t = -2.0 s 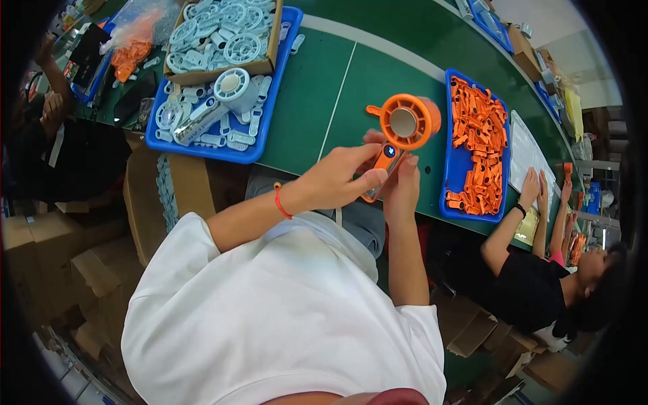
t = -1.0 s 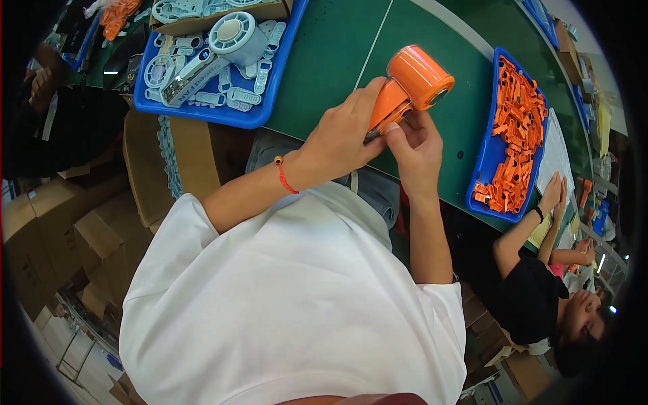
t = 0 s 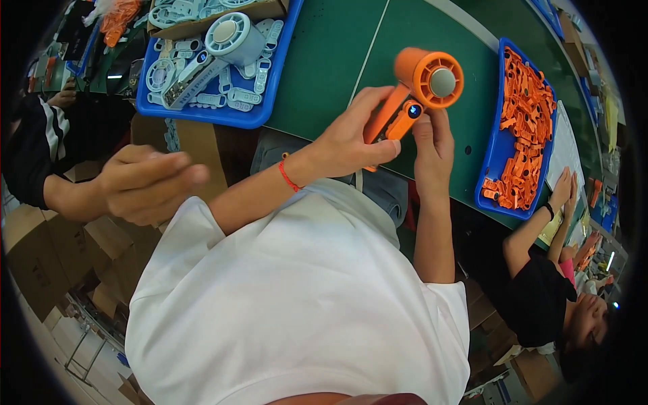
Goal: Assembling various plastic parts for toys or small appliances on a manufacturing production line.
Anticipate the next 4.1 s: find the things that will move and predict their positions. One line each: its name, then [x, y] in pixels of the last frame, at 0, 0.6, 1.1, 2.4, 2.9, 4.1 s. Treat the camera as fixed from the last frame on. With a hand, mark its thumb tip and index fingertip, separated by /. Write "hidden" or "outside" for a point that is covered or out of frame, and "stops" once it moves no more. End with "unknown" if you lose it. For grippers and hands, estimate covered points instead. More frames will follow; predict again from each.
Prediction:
orange handheld fan: [416, 96] [417, 84] outside outside hidden hidden
left hand: [397, 146]/[397, 94] [388, 157]/[412, 145] [375, 132]/[372, 131] [380, 133]/[376, 130] [374, 118]/[370, 105] [389, 127]/[387, 93]
right hand: [421, 114]/[417, 94] [430, 118]/[407, 100] [388, 36]/[369, 6] [477, 119]/[470, 114] [419, 121]/[414, 119] [426, 141]/[426, 139]

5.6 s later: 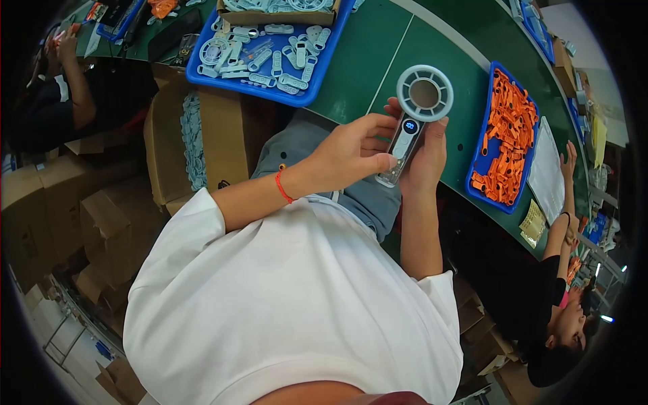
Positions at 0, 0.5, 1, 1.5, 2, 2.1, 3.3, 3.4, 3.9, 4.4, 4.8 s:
light blue handheld fan: [414, 118] [374, 111] [369, 95] [365, 80] [366, 82] [361, 80] [362, 81] [379, 90] [387, 76] [381, 86] [363, 98]
left hand: [392, 162]/[397, 124] [366, 147]/[370, 132] [382, 157]/[370, 102] [367, 140]/[352, 92] [365, 144]/[349, 96] [363, 144]/[347, 95] [341, 122]/[369, 109] [337, 90]/[330, 115] [378, 138]/[376, 114] [370, 135]/[375, 111] [355, 131]/[358, 119]
right hand: [450, 118]/[414, 95] [410, 106]/[391, 95] [399, 94]/[379, 85] [366, 124]/[384, 80] [374, 129]/[383, 89] [371, 130]/[375, 87] [386, 142]/[412, 106] [387, 145]/[412, 109] [409, 119]/[391, 104] [399, 120]/[388, 102] [395, 119]/[367, 118]

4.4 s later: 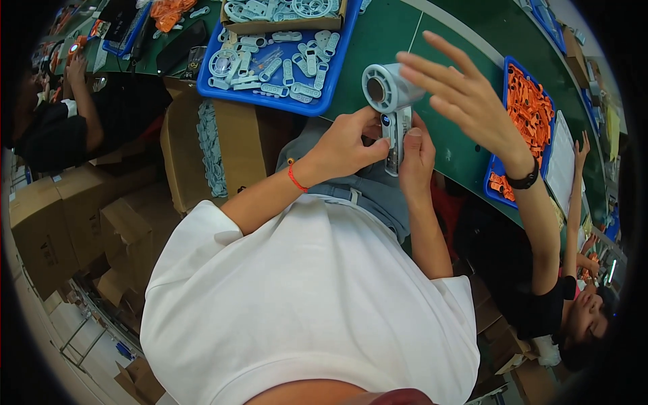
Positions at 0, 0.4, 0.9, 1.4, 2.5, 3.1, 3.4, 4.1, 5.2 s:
light blue handheld fan: [394, 113] [378, 123] [383, 105] hidden hidden hidden hidden hidden hidden
left hand: [387, 143]/[391, 117] [372, 139]/[375, 126] [373, 122]/[373, 118] [389, 106]/[387, 103] [395, 96]/outside unknown
right hand: [416, 127]/[404, 107] [412, 125]/[384, 124] [414, 117]/[383, 105] [485, 77]/[463, 57] [438, 97]/[434, 92] [438, 100]/[435, 95] [431, 95]/[428, 90] [432, 101]/[431, 98] [445, 117]/[440, 109]

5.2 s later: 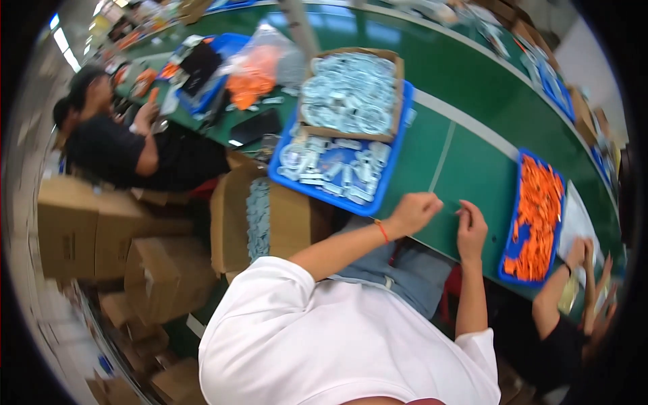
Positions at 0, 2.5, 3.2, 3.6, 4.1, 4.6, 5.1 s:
right hand: [464, 211]/[460, 204] [462, 203]/[459, 201] [458, 204]/[456, 200] [458, 205]/[456, 202] [460, 201]/[458, 197] [448, 213]/[448, 198] [452, 212]/[452, 199]

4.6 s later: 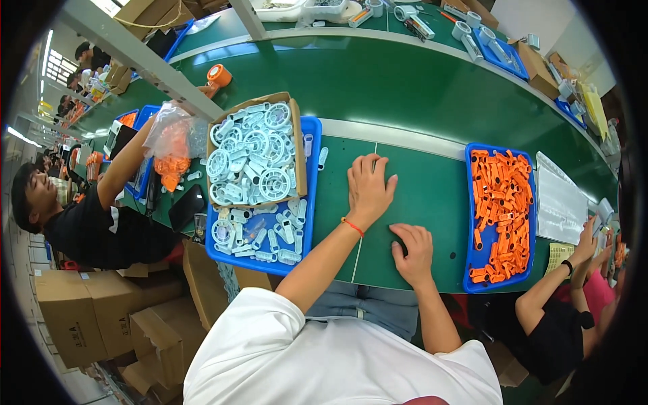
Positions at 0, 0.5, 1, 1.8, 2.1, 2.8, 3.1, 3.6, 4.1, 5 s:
small light blue panel with black round display: [323, 158] [323, 158] [323, 158] [348, 182] [360, 194] [330, 247] [324, 242] [241, 137] [259, 137] [306, 138]
left hand: [393, 178]/[386, 160] [396, 176]/[391, 160] [390, 177]/[389, 164] [355, 195]/[357, 186] [363, 195]/[362, 182] [328, 202]/[358, 213] [350, 232]/[349, 220] [260, 130]/[254, 120] [373, 237]/[357, 245] [392, 209]/[382, 178]
right hand: [398, 244]/[394, 229] [402, 241]/[398, 228] [404, 235]/[400, 231] [404, 233]/[401, 230] [404, 233]/[400, 231] [404, 232]/[401, 230] [407, 233]/[404, 230] [409, 231]/[406, 228] [409, 233]/[405, 231] [403, 235]/[400, 233]

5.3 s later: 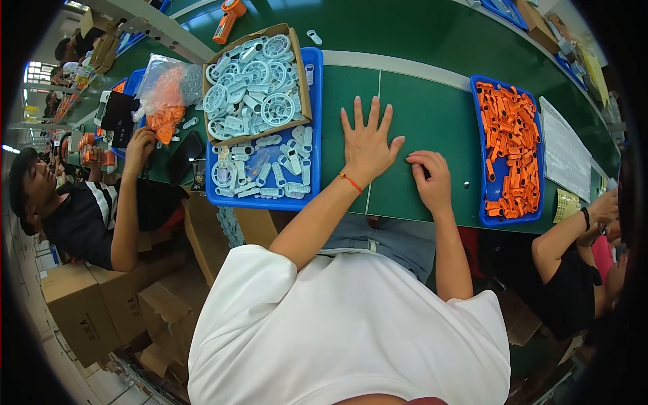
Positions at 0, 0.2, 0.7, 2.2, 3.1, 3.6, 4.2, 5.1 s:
small light blue panel with black round display: [314, 36] [314, 36] [314, 36] [352, 59] hidden hidden hidden hidden
left hand: [400, 138]/[388, 106] [400, 139]/[388, 107] [402, 144]/[397, 133] [372, 71]/[366, 50] [389, 172]/[365, 179] [396, 184]/[381, 189] [392, 184]/[380, 188] [365, 158]/[403, 153]
right hand: [415, 164]/[412, 161] [415, 164]/[412, 161] [417, 166]/[414, 164] [419, 162]/[414, 159] [420, 161]/[416, 159] [419, 161]/[414, 157] [464, 156]/[422, 138] [358, 213]/[357, 166]

